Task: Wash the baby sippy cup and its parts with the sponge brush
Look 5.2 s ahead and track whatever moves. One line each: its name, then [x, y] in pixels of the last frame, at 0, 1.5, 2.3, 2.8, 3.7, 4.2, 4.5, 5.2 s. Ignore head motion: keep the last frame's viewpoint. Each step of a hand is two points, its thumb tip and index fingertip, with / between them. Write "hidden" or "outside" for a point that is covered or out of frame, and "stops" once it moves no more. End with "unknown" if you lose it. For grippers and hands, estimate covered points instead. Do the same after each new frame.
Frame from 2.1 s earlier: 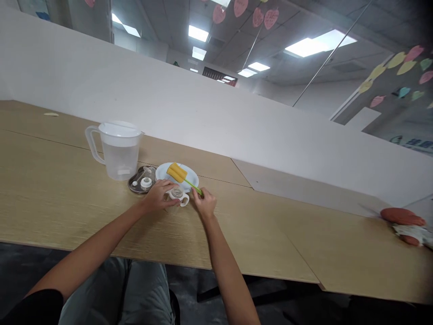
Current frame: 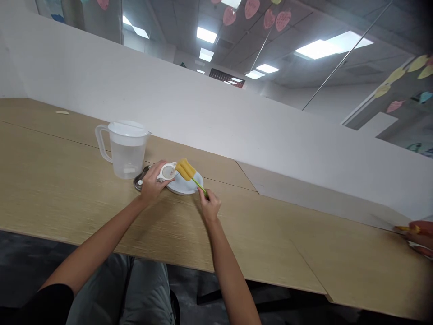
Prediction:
clear sippy cup with white handles: [166, 172] [161, 169] [164, 173] [163, 172] [165, 173] [163, 172] [161, 170] [153, 167]
yellow sponge brush with green handle: [191, 177] [184, 186] [180, 183] [179, 182] [179, 183] [178, 182] [180, 180] [204, 175]
left hand: [174, 178]/[166, 163] [168, 177]/[174, 172] [172, 180]/[179, 174] [170, 178]/[178, 173] [171, 180]/[180, 176] [169, 178]/[177, 172] [169, 177]/[176, 170] [161, 173]/[167, 163]
right hand: [199, 189]/[201, 195] [191, 191]/[198, 196] [192, 192]/[192, 191] [195, 192]/[194, 192] [188, 194]/[191, 194] [189, 191]/[189, 190] [199, 187]/[196, 189] [219, 184]/[215, 189]

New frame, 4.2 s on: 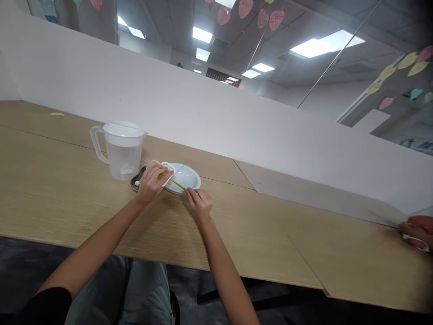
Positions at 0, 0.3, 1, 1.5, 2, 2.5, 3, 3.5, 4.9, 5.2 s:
clear sippy cup with white handles: [160, 172] [158, 170] [150, 168] [153, 169] [156, 170] [156, 172] [156, 171] [161, 174] [176, 192] [176, 191]
yellow sponge brush with green handle: [175, 182] [177, 180] [201, 175] [188, 184] [189, 186] [183, 185] [179, 183] [175, 183] [209, 165] [201, 171]
left hand: [167, 178]/[174, 172] [166, 177]/[173, 171] [159, 173]/[164, 163] [162, 174]/[165, 164] [164, 176]/[169, 169] [166, 178]/[171, 171] [164, 177]/[170, 170] [169, 181]/[175, 174] [183, 204]/[181, 184] [183, 202]/[181, 186]
right hand: [187, 191]/[186, 190] [197, 187]/[194, 189] [217, 183]/[213, 188] [206, 183]/[204, 190] [206, 184]/[204, 190] [197, 185]/[197, 189] [189, 189]/[192, 188] [183, 191]/[185, 193] [216, 179]/[214, 187] [216, 179]/[217, 188]

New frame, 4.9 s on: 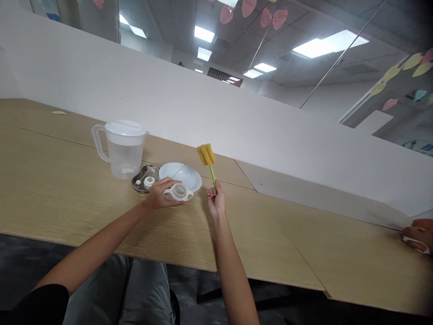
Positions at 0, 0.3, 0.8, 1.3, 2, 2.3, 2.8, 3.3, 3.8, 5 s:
clear sippy cup with white handles: [177, 191] [177, 191] [167, 179] [164, 176] [157, 169] [157, 168] [159, 168] [156, 168] [159, 170] [162, 177]
yellow sponge brush with green handle: [210, 164] [202, 170] [207, 169] [209, 180] [208, 183] [217, 182] [190, 171] [189, 180] [188, 182] [186, 183]
left hand: [184, 204]/[182, 184] [184, 201]/[182, 185] [171, 176]/[168, 171] [167, 172]/[164, 168] [163, 168]/[158, 162] [166, 170]/[157, 160] [168, 172]/[160, 159] [165, 174]/[166, 164] [168, 177]/[172, 171] [175, 183]/[176, 172]
right hand: [217, 178]/[215, 187] [217, 179]/[218, 188] [222, 180]/[217, 180] [196, 185]/[204, 184] [197, 190]/[205, 186] [211, 185]/[212, 185] [211, 181]/[203, 180] [206, 182]/[200, 183] [200, 184]/[195, 182] [194, 187]/[197, 185]

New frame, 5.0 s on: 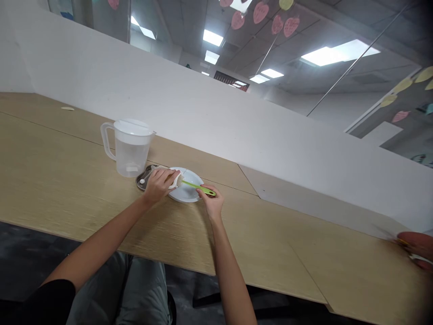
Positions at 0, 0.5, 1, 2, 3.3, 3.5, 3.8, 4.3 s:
clear sippy cup with white handles: [166, 177] [166, 176] [160, 169] [159, 169] [165, 175] [169, 179] [163, 171] [158, 166]
yellow sponge brush with green handle: [189, 184] [186, 184] [191, 182] [191, 185] [188, 187] [187, 188] [193, 186] [211, 182]
left hand: [179, 184]/[181, 173] [178, 182]/[179, 171] [172, 175]/[176, 166] [170, 175]/[172, 164] [174, 181]/[181, 176] [176, 182]/[184, 178] [171, 175]/[178, 170] [168, 173]/[172, 166]
right hand: [197, 188]/[201, 187] [196, 191]/[195, 187] [206, 189]/[205, 194] [204, 191]/[202, 196] [200, 192]/[198, 196] [198, 193]/[198, 198] [208, 192]/[208, 198] [222, 191]/[219, 194]

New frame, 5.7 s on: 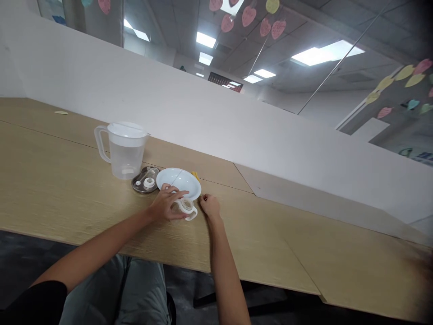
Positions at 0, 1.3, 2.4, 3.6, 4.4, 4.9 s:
yellow sponge brush with green handle: [198, 182] [194, 175] stops
thin wire straw brush: [175, 180] [173, 183] [199, 180] [207, 181] [190, 185] [186, 184]
clear spout with straw: [147, 172] [148, 174] [153, 161] [171, 182] [174, 185] [175, 185]
left hand: [187, 216]/[188, 194] [155, 178]/[147, 183] [150, 169]/[153, 165] [175, 183]/[174, 183] [176, 186]/[178, 187] [176, 187]/[178, 187]
right hand: [202, 197]/[201, 201] [179, 180]/[176, 181] [194, 181]/[197, 176] [190, 181]/[188, 181] [181, 184]/[178, 185] [179, 185]/[177, 185]

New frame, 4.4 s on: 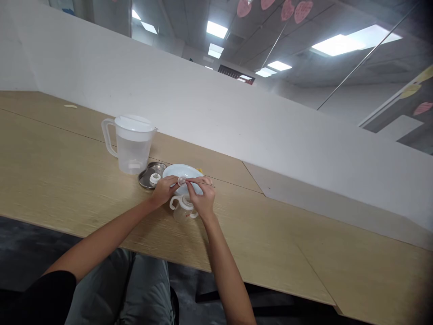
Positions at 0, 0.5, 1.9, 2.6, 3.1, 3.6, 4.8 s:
thin wire straw brush: [198, 182] [194, 182] [190, 182] [192, 180] [191, 181] [189, 182] [196, 182]
right hand: [188, 181]/[185, 182] [186, 182]/[184, 182] [184, 184]/[183, 180] [194, 180]/[193, 177] [191, 180]/[190, 181] [187, 182]/[185, 182] [201, 184]/[197, 185]

